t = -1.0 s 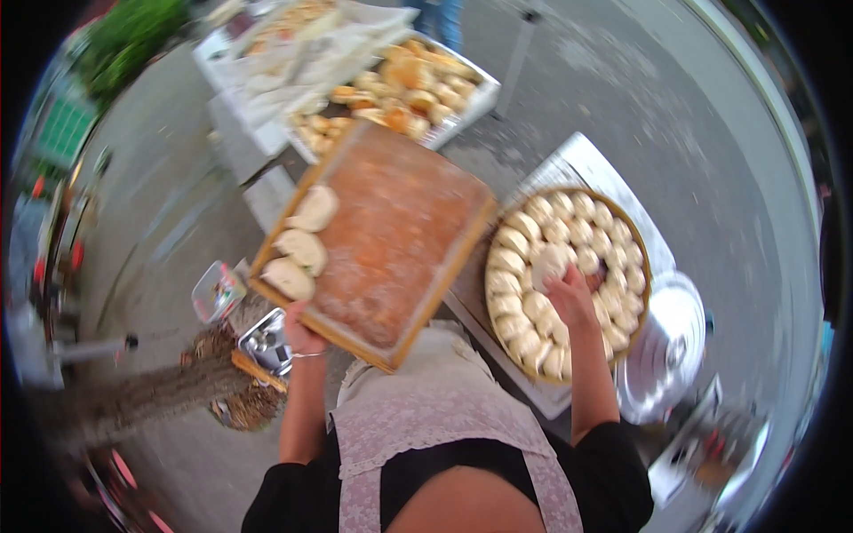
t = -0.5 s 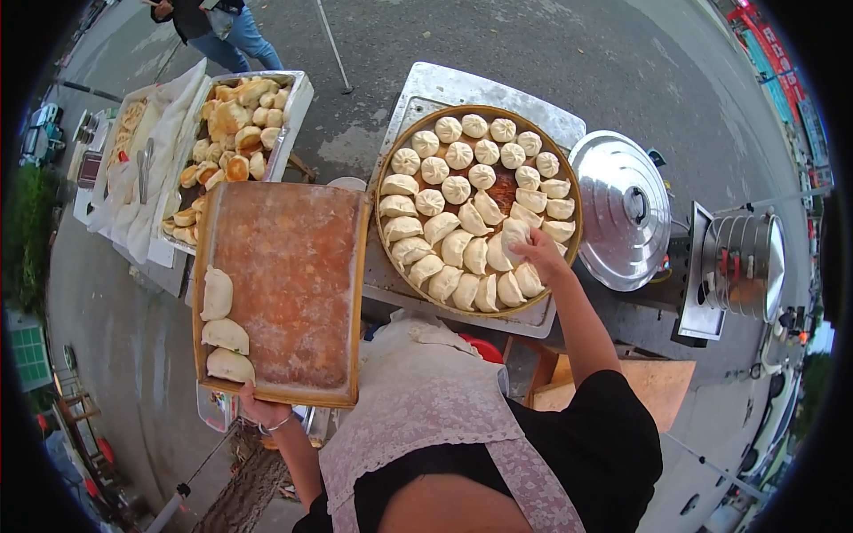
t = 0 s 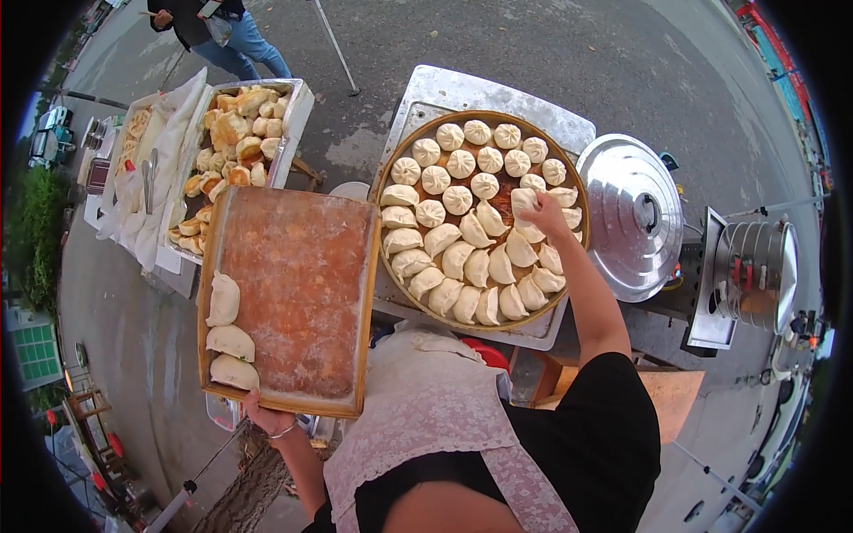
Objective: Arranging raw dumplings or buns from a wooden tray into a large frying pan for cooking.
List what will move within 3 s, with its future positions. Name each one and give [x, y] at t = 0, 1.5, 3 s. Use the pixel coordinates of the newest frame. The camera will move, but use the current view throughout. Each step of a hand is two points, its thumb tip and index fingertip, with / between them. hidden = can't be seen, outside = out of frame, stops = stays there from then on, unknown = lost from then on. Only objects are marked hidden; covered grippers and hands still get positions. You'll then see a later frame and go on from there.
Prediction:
rectangular wooden tray: [289, 300] [292, 310] [201, 357]
raw crescent dumpling: [524, 204] [483, 184] hidden
left hand: [254, 393]/[247, 369] [263, 402]/[256, 384] [220, 422]/[208, 402]
right hand: [522, 215]/[523, 198] [490, 180]/[486, 167] [266, 319]/[273, 319]

